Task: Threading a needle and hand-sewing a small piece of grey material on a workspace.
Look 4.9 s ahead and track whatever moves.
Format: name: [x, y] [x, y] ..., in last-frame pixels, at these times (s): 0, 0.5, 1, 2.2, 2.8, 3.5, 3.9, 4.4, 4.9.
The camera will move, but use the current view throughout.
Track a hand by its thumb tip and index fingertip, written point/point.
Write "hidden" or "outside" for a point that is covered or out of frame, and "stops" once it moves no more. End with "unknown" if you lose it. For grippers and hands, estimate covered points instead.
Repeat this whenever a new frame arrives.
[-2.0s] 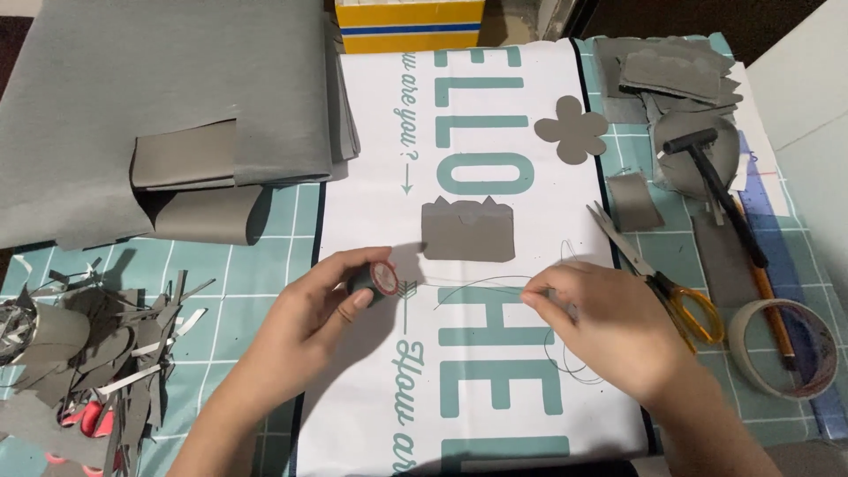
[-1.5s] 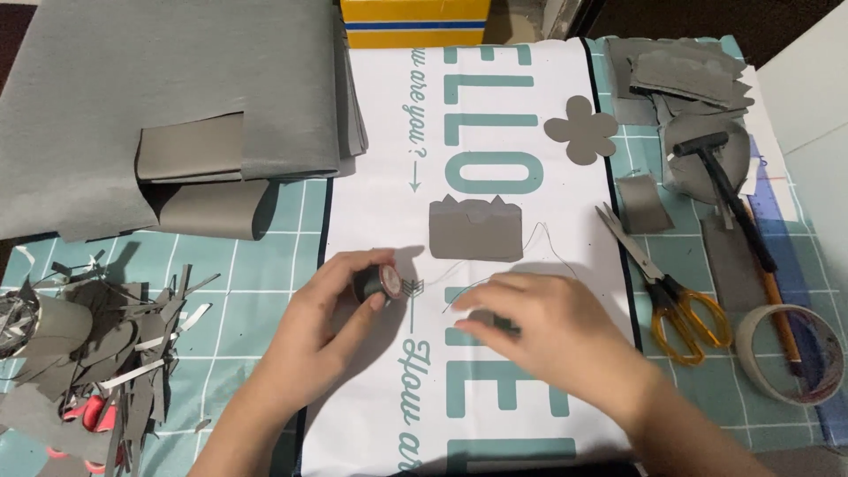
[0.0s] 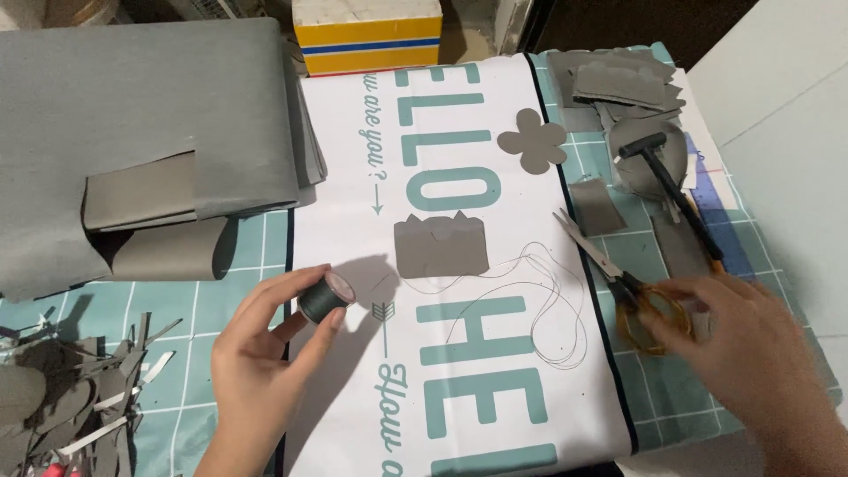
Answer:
dark thread spool with red and white label: [325, 297] [332, 302] [321, 310] [249, 304] [519, 256] [684, 164] [652, 156] [637, 156] [637, 156]
orange-handled scissors: [624, 285] [644, 288] [530, 409] [412, 384] [435, 364] stops
sewing needle with dark thread: [530, 272] [530, 272] [530, 272] [530, 272] [530, 272] [540, 267] [534, 264] [465, 285] [461, 303]
left hand: [339, 318]/[323, 276] [343, 323]/[330, 275] [357, 325]/[316, 294] [295, 324]/[220, 301] [503, 285]/[482, 219] [428, 244]/[411, 199] [313, 183]/[326, 177] [386, 226]/[393, 231] [405, 233]/[410, 237]
right hand: [646, 315]/[661, 291] [669, 319]/[681, 310] [559, 416]/[543, 416] [436, 426]/[443, 402] [507, 335]/[533, 266] [662, 177]/[675, 172] [629, 169]/[676, 135] [472, 320]/[453, 291] [481, 299]/[483, 312]

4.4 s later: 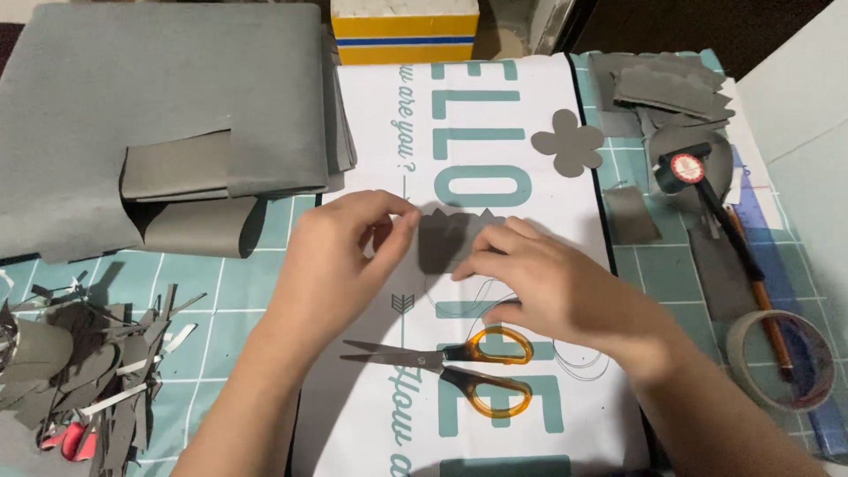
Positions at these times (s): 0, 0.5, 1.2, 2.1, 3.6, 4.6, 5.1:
sewing needle with dark thread: [484, 289] [477, 306] [494, 312] [495, 264] [490, 274] [489, 281] [493, 270]
left hand: [410, 221]/[415, 227] [428, 230]/[433, 234] [423, 225]/[411, 262] [483, 266]/[485, 249] [431, 221]/[449, 215] [480, 253]/[498, 256] [478, 257]/[488, 247]
right hand: [488, 325]/[470, 293] [498, 304]/[500, 318] [493, 308]/[503, 318] [512, 262]/[509, 274] [483, 299]/[483, 256] [456, 294]/[469, 285] [499, 267]/[504, 278]

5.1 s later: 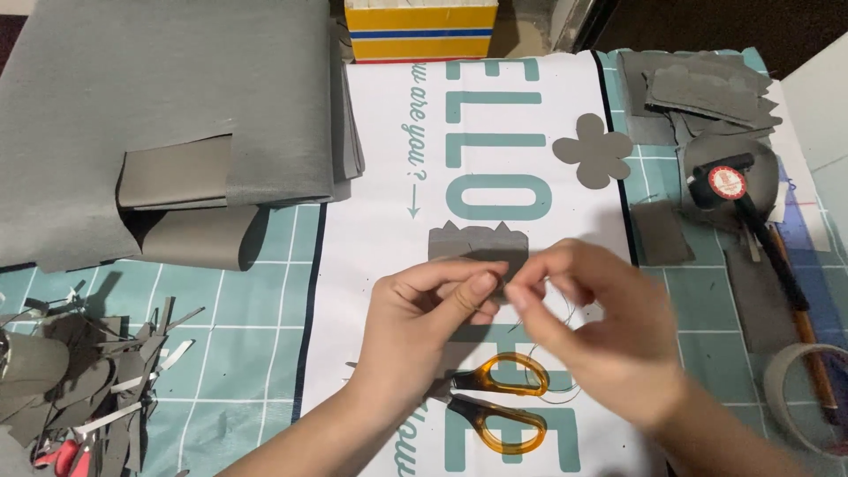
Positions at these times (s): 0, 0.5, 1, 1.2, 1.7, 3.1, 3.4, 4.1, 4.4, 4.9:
sewing needle with dark thread: [507, 286] [519, 299] [512, 285] [507, 283] [507, 284] [530, 253] [536, 270] [495, 241] [495, 244] [554, 195]
right hand: [516, 292]/[522, 305] [512, 308]/[521, 306] [516, 294]/[513, 278] [515, 294]/[499, 282] [517, 289]/[509, 294] [602, 262]/[605, 290] [586, 273]/[571, 269] [519, 263]/[533, 249] [521, 252]/[525, 251] [612, 194]/[606, 197]

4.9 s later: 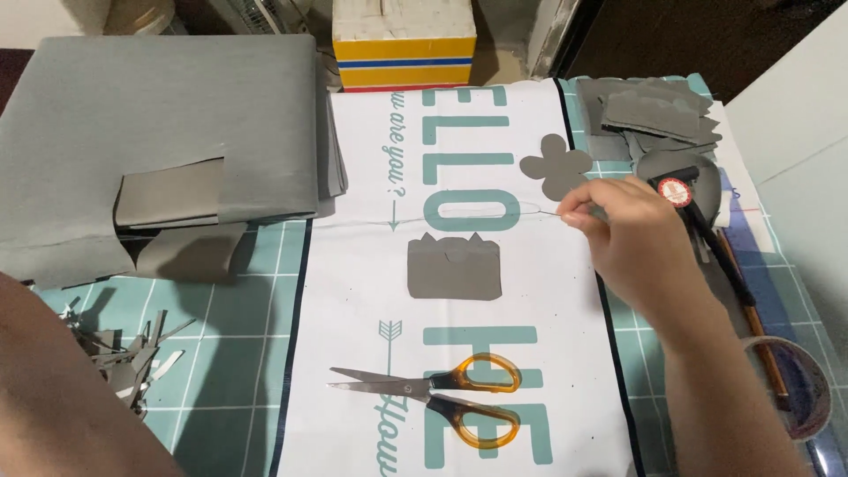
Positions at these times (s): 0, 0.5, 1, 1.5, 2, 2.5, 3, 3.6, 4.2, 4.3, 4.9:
sewing needle with dark thread: [523, 212] [524, 262] [495, 225] stops
right hand: [574, 210]/[569, 213] [568, 252]/[566, 265] [506, 282]/[480, 267] [501, 307]/[501, 304] [507, 264]/[511, 273] [517, 260]/[487, 282] [494, 273]/[499, 279] [489, 289]/[498, 290] [504, 297]/[501, 293] [504, 293]/[489, 271] [487, 295]/[493, 295]

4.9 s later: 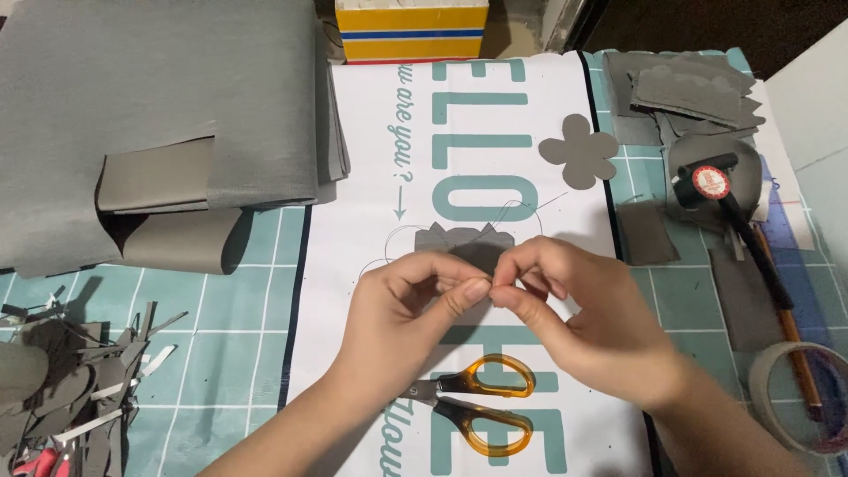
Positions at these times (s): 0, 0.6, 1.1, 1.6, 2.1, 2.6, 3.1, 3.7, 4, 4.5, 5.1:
left hand: [486, 288]/[485, 287] [500, 306]/[501, 310] [494, 297]/[499, 297] [496, 304]/[501, 308] [493, 297]/[496, 299] [496, 299]/[495, 309] [499, 304]/[502, 309] [479, 287]/[484, 280] [484, 291]/[485, 281] stops
right hand: [501, 293]/[507, 293] [512, 284]/[498, 294] [519, 274]/[510, 276] [516, 282]/[495, 288] [519, 280]/[497, 286] [520, 280]/[495, 286] [516, 294]/[508, 298] [500, 287]/[497, 284] [497, 288]/[499, 291] [494, 295]/[495, 295] [496, 295]/[500, 299]

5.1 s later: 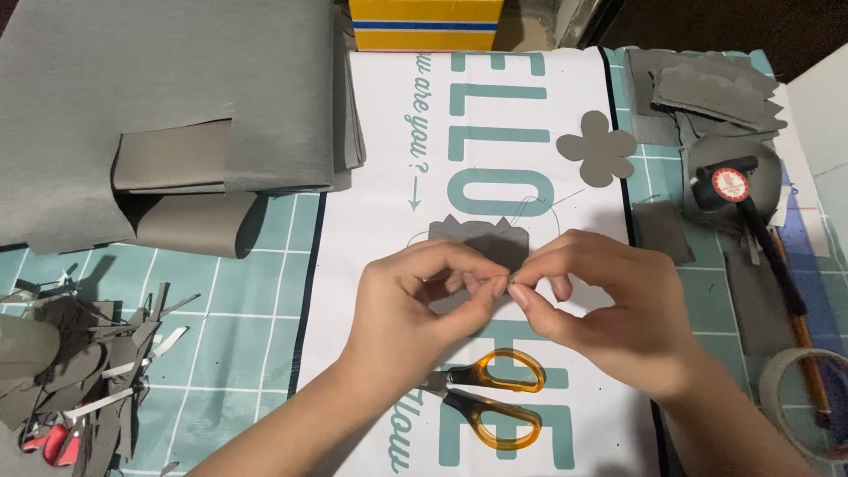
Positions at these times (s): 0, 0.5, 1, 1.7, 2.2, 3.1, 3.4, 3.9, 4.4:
left hand: [505, 288]/[505, 282] [511, 296]/[509, 286] [502, 286]/[501, 277] [490, 270]/[491, 245] [497, 280]/[492, 245] [493, 274]/[489, 252] [493, 273]/[491, 251] [509, 286]/[508, 275] [505, 281]/[506, 285]
right hand: [514, 290]/[518, 294] [529, 279]/[530, 296] [540, 271]/[520, 276] [555, 240]/[550, 240] [533, 266]/[529, 266] [585, 235]/[564, 226] [546, 249]/[538, 257] [521, 275]/[522, 276] [527, 265]/[529, 268]

